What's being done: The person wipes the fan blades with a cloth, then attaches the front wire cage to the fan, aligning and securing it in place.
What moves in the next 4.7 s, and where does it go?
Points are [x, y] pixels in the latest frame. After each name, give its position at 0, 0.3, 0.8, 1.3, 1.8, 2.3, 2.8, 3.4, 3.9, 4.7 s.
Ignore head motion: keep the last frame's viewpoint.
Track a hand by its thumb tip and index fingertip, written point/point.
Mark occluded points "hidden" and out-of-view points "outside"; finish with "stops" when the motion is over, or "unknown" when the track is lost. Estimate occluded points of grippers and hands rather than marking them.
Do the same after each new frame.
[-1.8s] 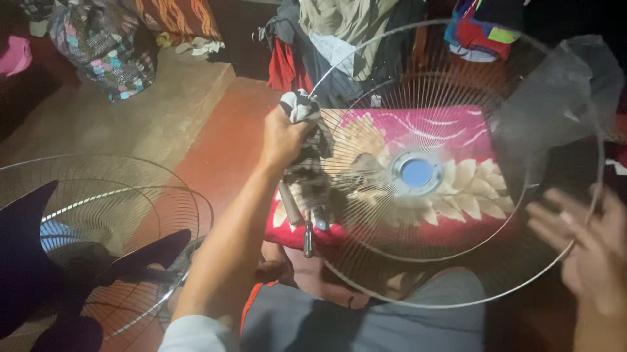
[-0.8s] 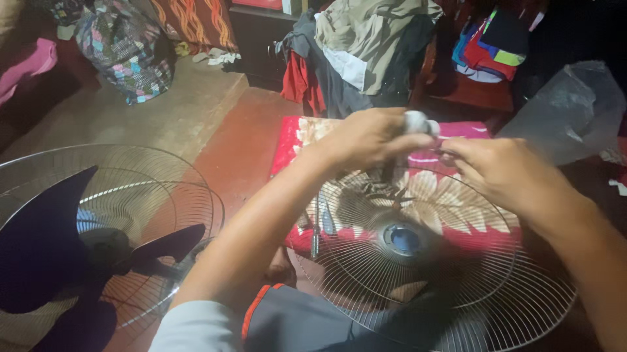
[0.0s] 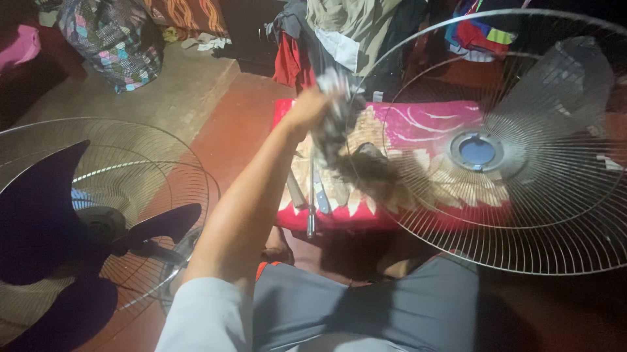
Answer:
round wire front fan cage with blue hub: [476, 152] [468, 137] [444, 147] [397, 159] [343, 156] [341, 164] [333, 187] [295, 260] [291, 272] [327, 140]
black and white striped cloth: [336, 112] [348, 177] [348, 177] [348, 177] [348, 177] [348, 177] [348, 177] [348, 177] [348, 177] [357, 184]
left hand: [338, 94]/[333, 98] [317, 137]/[322, 147] [314, 217]/[321, 195] [246, 220]/[262, 206] [200, 226]/[213, 211] [200, 223]/[212, 209] [186, 271]/[195, 251] outside/[173, 337] outside/[184, 336] [293, 179]/[297, 181]
right hand: [569, 126]/[555, 119] [573, 126]/[559, 118] [504, 131]/[495, 121] [497, 128]/[487, 119] [495, 127]/[483, 121] [475, 113]/[458, 114] [432, 110]/[427, 102] [351, 106]/[347, 93] [315, 120]/[311, 102] [364, 205]/[374, 189]

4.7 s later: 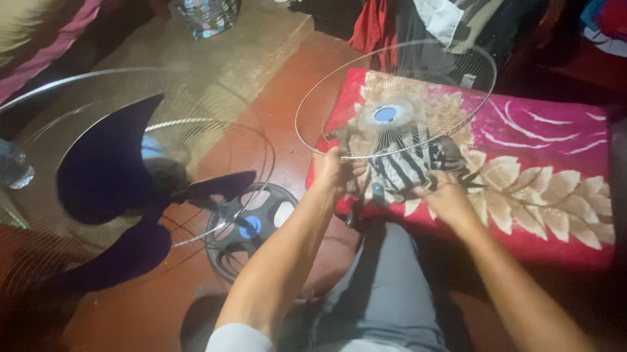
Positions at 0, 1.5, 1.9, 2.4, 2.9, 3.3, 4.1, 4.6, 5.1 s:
round wire front fan cage with blue hub: [388, 112] [366, 117] stops
black and white striped cloth: [413, 164] [279, 227] [209, 234] [185, 193] [196, 227] [162, 218] [163, 214] [211, 237] [78, 201]
pedestal fan with dark blue blades: [162, 194] [162, 194] [162, 194] [170, 182] [165, 184] [165, 181] [157, 182] [172, 183] [165, 180]
left hand: [346, 148]/[349, 152] [263, 217]/[288, 203] [199, 226]/[200, 218] [202, 200]/[173, 189] [199, 237]/[183, 229] [158, 231]/[129, 222] [163, 227]/[130, 218] [204, 243]/[199, 229] [85, 221]/[48, 204]
right hand: [417, 188]/[430, 173] [298, 222]/[281, 198] [215, 163]/[209, 149] [237, 178]/[228, 171] [226, 194]/[220, 185] [193, 194]/[186, 185] [167, 177]/[176, 193] [169, 174]/[192, 180] [161, 175]/[170, 185]

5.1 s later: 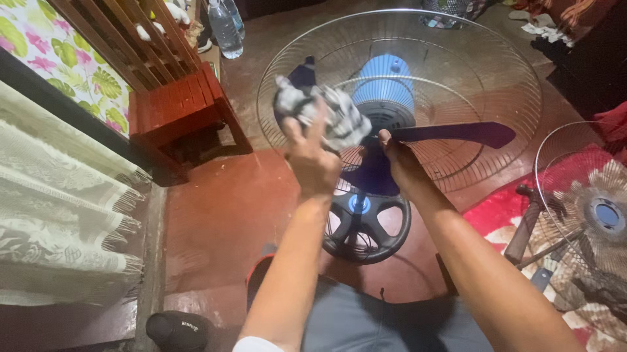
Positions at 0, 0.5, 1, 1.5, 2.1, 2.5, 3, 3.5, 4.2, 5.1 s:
black and white striped cloth: [325, 112] [362, 161] [355, 235] [357, 192] [365, 160] [362, 218] [363, 224] [368, 168] [390, 231] [438, 250]
pedestal fan with dark blue blades: [376, 137] [374, 135] [375, 146] [374, 147] [373, 137] [371, 142] [377, 144] [363, 139] [366, 137] [377, 141]
left hand: [326, 133]/[319, 103] [364, 182]/[350, 158] [346, 237]/[351, 214] [338, 203]/[343, 177] [363, 179]/[353, 150] [364, 226]/[373, 210] [348, 230]/[355, 206] [361, 179]/[347, 154] [378, 220]/[380, 199] [418, 241]/[430, 225]
right hand: [385, 132]/[370, 143] [383, 135]/[370, 152] [378, 178]/[388, 165] [439, 141]/[446, 120] [407, 168]/[406, 171] [396, 173]/[397, 166] [459, 141]/[455, 120] [440, 193]/[415, 166] [419, 191]/[417, 170] [438, 245]/[444, 219]

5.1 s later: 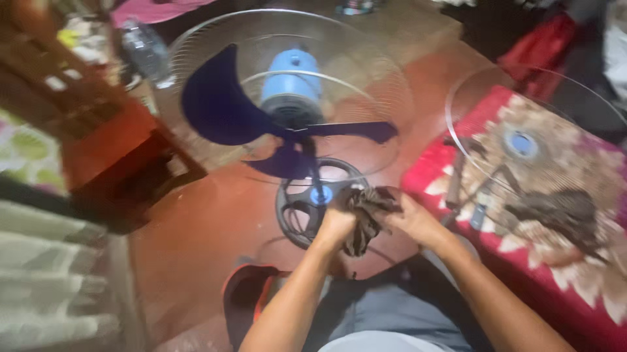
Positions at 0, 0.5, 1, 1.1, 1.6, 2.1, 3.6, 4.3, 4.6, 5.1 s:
round wire front fan cage with blue hub: [521, 144] [521, 144] [521, 144] [521, 144] [518, 149] [602, 81] outside [260, 116] [268, 143] [289, 152]
black and white striped cloth: [366, 215] [532, 228] [539, 244] stops
left hand: [360, 214]/[368, 197] [383, 217]/[389, 201] [351, 225]/[358, 218] [350, 226]/[357, 219] [345, 227]/[348, 223] [371, 208]/[380, 178] outside outside [105, 172]/[63, 133] [145, 148]/[158, 153]
right hand: [379, 212]/[381, 188] [550, 243]/[552, 208] [572, 227]/[562, 229] [554, 210]/[522, 219] [533, 210]/[524, 209] [618, 230]/[605, 208] outside outside [423, 43]/[413, 57] [403, 92]/[398, 107]

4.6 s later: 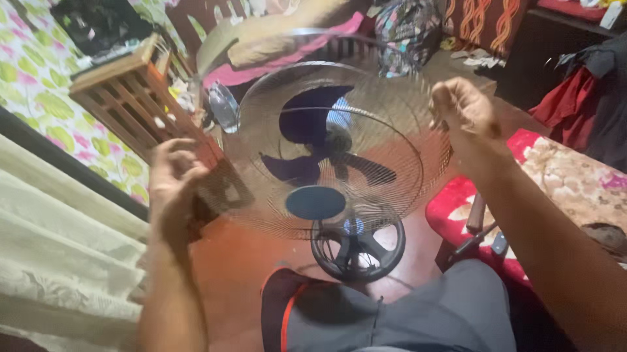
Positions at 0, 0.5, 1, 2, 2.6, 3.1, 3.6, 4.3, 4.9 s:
round wire front fan cage with blue hub: [318, 161] [332, 176] [337, 183] [349, 167] [337, 197] [353, 220] [333, 178] [332, 153] [331, 153]
left hand: [208, 168]/[187, 140] [226, 162]/[233, 168] [233, 158]/[239, 170] [256, 218]/[269, 217] [255, 191]/[254, 181] [265, 206]/[269, 220] [222, 166]/[231, 180] [222, 133]/[230, 150] [229, 131]/[235, 147]
right hand: [441, 86]/[436, 98] [432, 129]/[429, 142] [435, 134]/[426, 143] [472, 155]/[464, 172] [412, 118]/[409, 126] [400, 160]/[396, 166] [442, 153]/[435, 155] [440, 127]/[437, 126] [431, 128]/[431, 128]

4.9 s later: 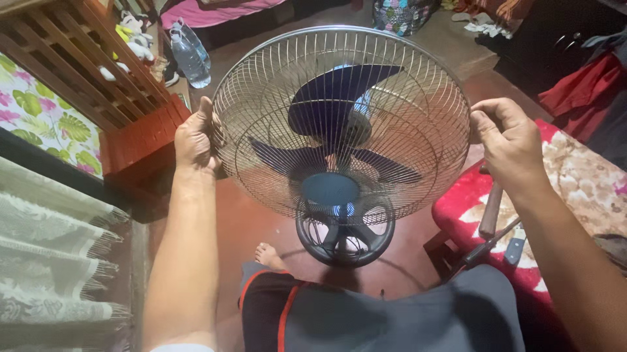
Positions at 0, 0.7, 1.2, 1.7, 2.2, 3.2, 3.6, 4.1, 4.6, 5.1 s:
round wire front fan cage with blue hub: [338, 135] [339, 129] [342, 123] [343, 133] [346, 124] [344, 126] [350, 130] [353, 130] [368, 141] [387, 157]
pedestal fan with dark blue blades: [341, 147] [341, 147] [337, 147] [335, 145] [332, 145] [339, 149] [341, 152] [341, 153] [353, 160] [366, 172]
left hand: [203, 99]/[212, 121] [202, 97]/[213, 119] [206, 97]/[214, 108] [212, 97]/[219, 105] [195, 99]/[209, 103] [203, 95]/[221, 100] [209, 97]/[223, 105] [212, 102]/[223, 110] [219, 119]/[231, 126] [228, 150]/[237, 153]
right hand: [475, 114]/[472, 114] [478, 123]/[471, 114] [477, 133]/[463, 125] [477, 134]/[466, 122] [422, 233]/[417, 231] [414, 216]/[409, 201] [385, 223]/[374, 223] [385, 217]/[375, 216] [399, 217]/[397, 199] [414, 231]/[407, 221]

